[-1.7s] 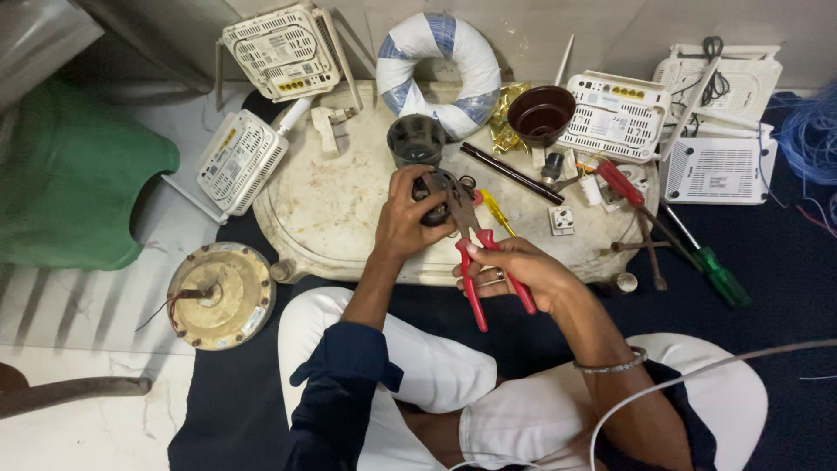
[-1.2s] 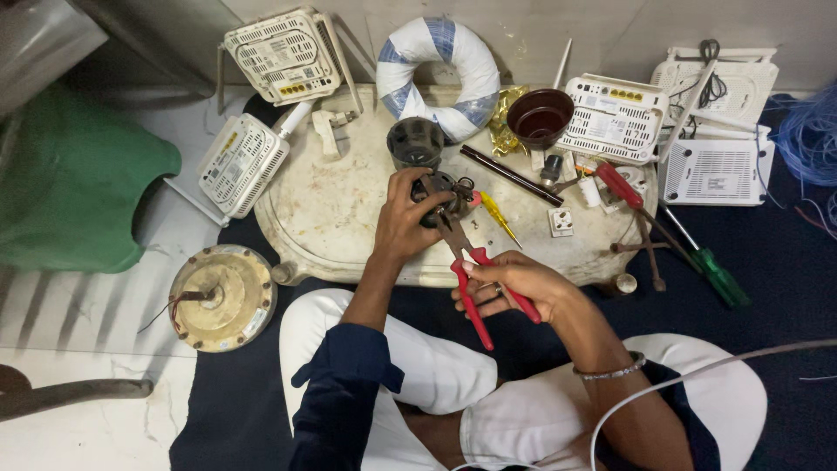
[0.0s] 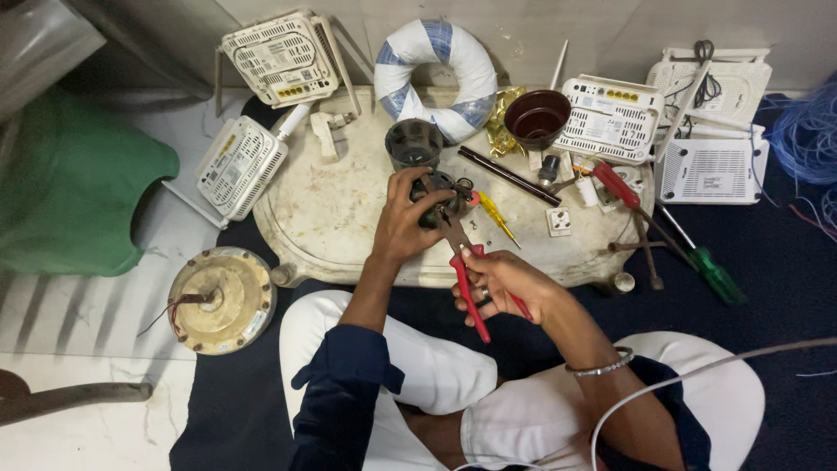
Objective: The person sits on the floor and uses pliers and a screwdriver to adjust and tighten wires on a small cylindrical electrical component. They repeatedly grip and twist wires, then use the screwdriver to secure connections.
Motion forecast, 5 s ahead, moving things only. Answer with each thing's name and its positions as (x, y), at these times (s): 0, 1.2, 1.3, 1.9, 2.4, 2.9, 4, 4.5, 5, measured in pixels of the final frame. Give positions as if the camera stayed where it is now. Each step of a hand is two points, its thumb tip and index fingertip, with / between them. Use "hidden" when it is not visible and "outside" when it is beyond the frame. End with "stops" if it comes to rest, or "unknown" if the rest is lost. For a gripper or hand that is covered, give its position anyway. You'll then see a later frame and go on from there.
left hand: (451, 227)/(450, 194) (448, 211)/(427, 154) (449, 214)/(425, 154) (462, 216)/(411, 153) (453, 210)/(416, 162) (457, 210)/(415, 163) (461, 209)/(395, 156) (456, 211)/(403, 156) (448, 231)/(423, 152)
right hand: (466, 250)/(457, 274) (460, 254)/(444, 269) (459, 251)/(441, 268) (456, 248)/(450, 275) (454, 248)/(463, 281) (453, 250)/(453, 279) (455, 249)/(442, 278) (452, 249)/(447, 277) (456, 256)/(452, 286)

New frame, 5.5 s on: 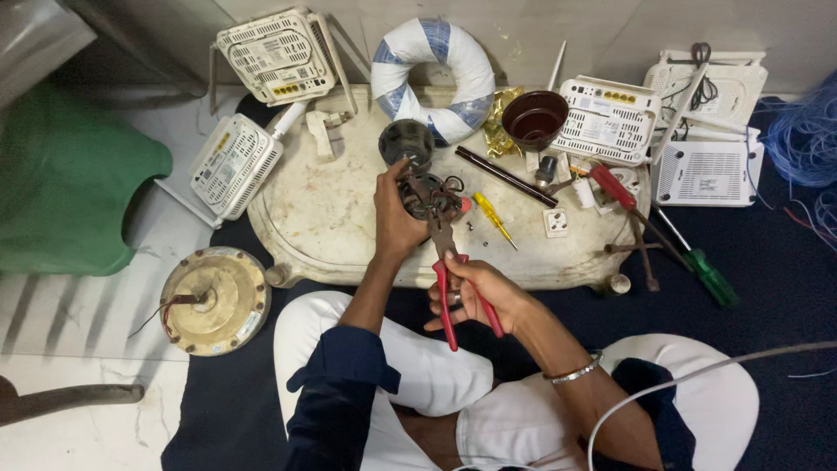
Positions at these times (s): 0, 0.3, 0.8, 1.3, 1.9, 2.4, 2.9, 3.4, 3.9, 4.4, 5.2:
left hand: (456, 213)/(404, 159) (448, 221)/(412, 157) (453, 212)/(409, 155) (450, 217)/(408, 153) (452, 208)/(405, 153) (448, 227)/(412, 149) (454, 215)/(406, 150) (450, 217)/(412, 150) (451, 210)/(409, 152) (456, 214)/(417, 152) (448, 230)/(417, 147)

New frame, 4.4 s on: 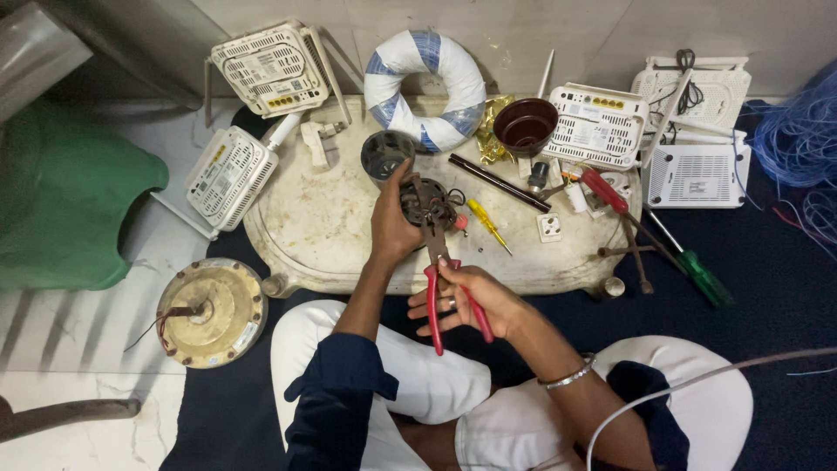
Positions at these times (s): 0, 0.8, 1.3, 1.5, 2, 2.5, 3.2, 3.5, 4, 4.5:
left hand: (448, 221)/(408, 161) (440, 237)/(407, 157) (443, 228)/(404, 160) (446, 228)/(402, 159) (439, 230)/(403, 156) (438, 218)/(402, 158) (442, 226)/(407, 161) (440, 221)/(401, 159) (437, 226)/(407, 158) (442, 233)/(403, 158)
right hand: (443, 257)/(427, 281) (448, 259)/(443, 293) (441, 263)/(422, 287) (438, 263)/(420, 290) (442, 261)/(436, 293) (437, 261)/(420, 289) (444, 258)/(428, 285) (439, 260)/(425, 284) (443, 262)/(424, 288) (445, 258)/(438, 293)

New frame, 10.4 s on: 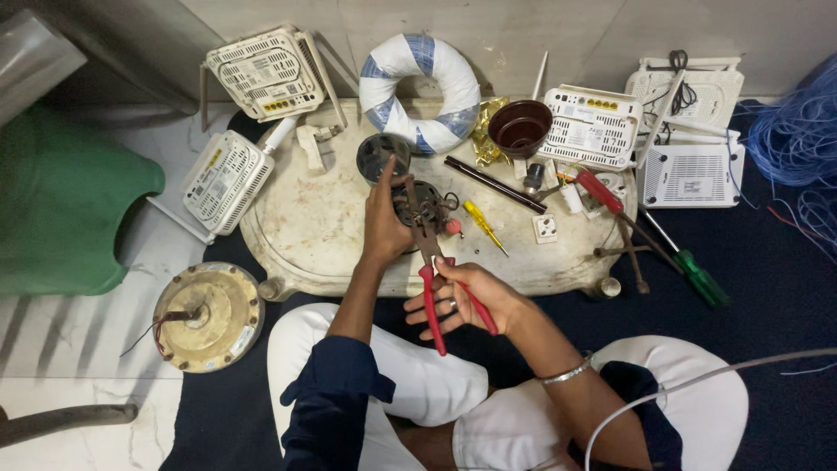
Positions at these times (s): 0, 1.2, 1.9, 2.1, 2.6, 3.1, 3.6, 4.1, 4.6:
red-handled pliers: (435, 263) (443, 262) (432, 263) (430, 263) (441, 262) (471, 236) (471, 229) (462, 231) (498, 271)
right hand: (441, 257)/(421, 290) (446, 253)/(437, 289) (438, 258)/(416, 281) (436, 260)/(417, 283) (441, 254)/(430, 290) (455, 246)/(456, 250) (463, 261)/(472, 248) (462, 261)/(466, 239) (436, 242)/(440, 223)

